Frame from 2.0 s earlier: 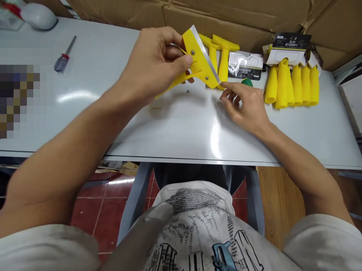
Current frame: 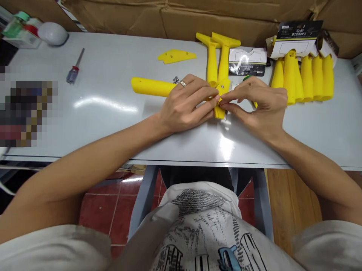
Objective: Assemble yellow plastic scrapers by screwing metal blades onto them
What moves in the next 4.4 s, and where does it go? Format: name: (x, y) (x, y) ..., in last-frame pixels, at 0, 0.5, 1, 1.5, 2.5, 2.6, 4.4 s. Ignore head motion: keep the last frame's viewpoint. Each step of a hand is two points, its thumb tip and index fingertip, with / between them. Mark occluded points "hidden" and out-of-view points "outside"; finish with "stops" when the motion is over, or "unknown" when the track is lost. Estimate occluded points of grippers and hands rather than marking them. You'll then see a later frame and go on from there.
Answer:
yellow scraper with metal blade: (197, 94) (196, 91) (196, 94) (197, 94) (200, 115) (198, 117) (203, 122)
green and yellow screwdriver: (252, 96) (252, 96) hidden hidden (310, 43) (300, 52) (265, 76)
left hand: (215, 110)/(213, 106) (215, 101)/(210, 100) (218, 108)/(214, 107) (217, 103)/(213, 106) (222, 112)/(212, 106) (220, 115)/(211, 106) (223, 112)/(216, 113)
right hand: (222, 102)/(217, 102) (221, 99)/(215, 97) (219, 103)/(219, 94) (221, 104)/(224, 81) (312, 58)/outside (295, 73)/outside (255, 93)/(267, 31)

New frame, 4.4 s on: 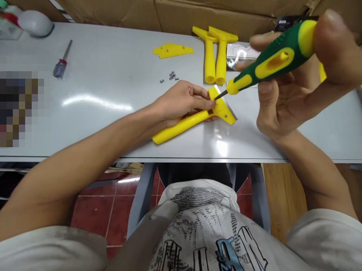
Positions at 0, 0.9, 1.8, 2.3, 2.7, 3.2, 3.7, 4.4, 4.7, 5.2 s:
yellow scraper with metal blade: (201, 117) hidden (215, 110) (214, 110) (214, 110) (213, 113) (211, 108) (203, 104) (203, 102) (206, 103)
green and yellow screwdriver: (266, 68) (261, 66) (271, 63) (275, 61) (267, 68) (292, 59) (298, 41) (293, 47) (282, 49) (272, 50)
right hand: (256, 85)/(269, 20) (272, 87)/(309, 20) unknown

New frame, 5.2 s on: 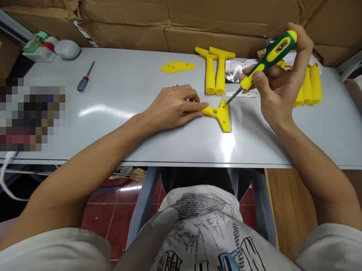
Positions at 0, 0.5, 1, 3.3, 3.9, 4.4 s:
green and yellow screwdriver: (262, 66) (256, 70) (247, 70) (265, 63) (252, 68) (260, 65)
left hand: (204, 113)/(208, 107) (206, 114)/(209, 107) (206, 113)/(211, 106) (200, 113)/(207, 110) (201, 112)/(211, 111) (197, 108)/(212, 111)
right hand: (265, 84)/(288, 30) (250, 89)/(276, 35) (241, 107)/(264, 29) (311, 65)/(290, 40) (244, 89)/(293, 11) (250, 87)/(298, 21)

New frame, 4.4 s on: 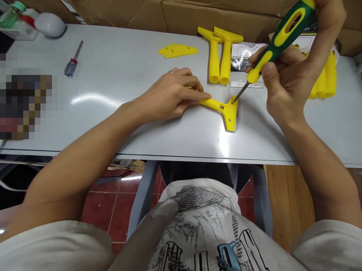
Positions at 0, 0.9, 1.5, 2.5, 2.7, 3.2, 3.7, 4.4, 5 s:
yellow scraper with metal blade: (211, 103) (210, 103) (217, 111) (212, 102) stops
green and yellow screwdriver: (274, 48) (267, 54) (276, 58) (273, 54) (273, 56) (272, 53) (272, 53) (266, 58) (269, 57)
left hand: (199, 98)/(216, 102) (198, 98)/(215, 100) (208, 115)/(215, 111) (201, 100)/(216, 103) (201, 99)/(215, 104) (200, 99)/(215, 102) (200, 97)/(215, 101) (200, 97)/(216, 99) (201, 100)/(216, 102)
right hand: (260, 75)/outside (257, 83)/outside (238, 79)/(323, 1) (255, 78)/(310, 4) (257, 73)/outside (259, 87)/(312, 2) (260, 86)/(320, 8) (261, 87)/(326, 11) (248, 76)/(290, 22)

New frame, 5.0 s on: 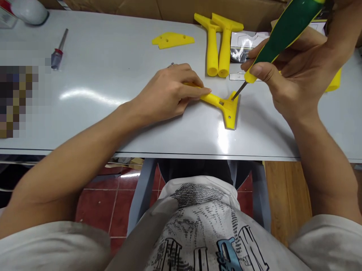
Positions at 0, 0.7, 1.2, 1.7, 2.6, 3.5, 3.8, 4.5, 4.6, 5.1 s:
yellow scraper with metal blade: (210, 98) (215, 101) (211, 98) (210, 98) (210, 98) (215, 107) (213, 108) (209, 110) (210, 110) (213, 96)
green and yellow screwdriver: (274, 45) hidden (283, 41) (276, 47) hidden hidden (289, 53) (262, 92) stops
left hand: (199, 94)/(214, 97) (207, 103)/(215, 102) (200, 96)/(215, 98) (200, 92)/(214, 96) (206, 94)/(213, 97) (210, 109)/(215, 105) (203, 107)/(212, 103) (204, 111)/(206, 106) (204, 111)/(206, 106) (205, 102)/(206, 96)
right hand: (250, 67)/(300, 2) (253, 59)/(287, 14) (273, 65)/outside (268, 71)/outside (261, 61)/outside (270, 60)/outside (260, 65)/(274, 20) (251, 67)/(243, 44) (248, 68)/(241, 43) (249, 62)/(248, 41)

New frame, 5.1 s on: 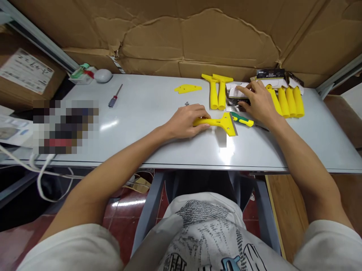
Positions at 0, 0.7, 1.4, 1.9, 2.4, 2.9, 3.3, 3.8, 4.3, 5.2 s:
yellow scraper with metal blade: (214, 122) (185, 79) (181, 79) (184, 85) (189, 90) (192, 91) (201, 109) (205, 115) (222, 98) (215, 106)
black and white cardboard sleeve: (238, 95) (231, 102) (219, 106) (220, 110) (218, 112) (221, 113) (219, 114) (216, 121) (211, 109) (203, 91)
left hand: (209, 126)/(209, 122) (188, 78)/(193, 87) (187, 78)/(187, 83) (195, 91)/(193, 84) (197, 98)/(195, 88) (201, 103)/(199, 99) (212, 125)/(208, 114) (211, 130)/(210, 115) (214, 124)/(217, 102) (196, 94)/(193, 96)
right hand: (238, 100)/(236, 88) (232, 101)/(237, 87) (222, 128)/(222, 88) (223, 121)/(220, 92) (223, 122)/(219, 89) (223, 124)/(226, 84) (223, 124)/(222, 88) (220, 131)/(218, 92) unknown

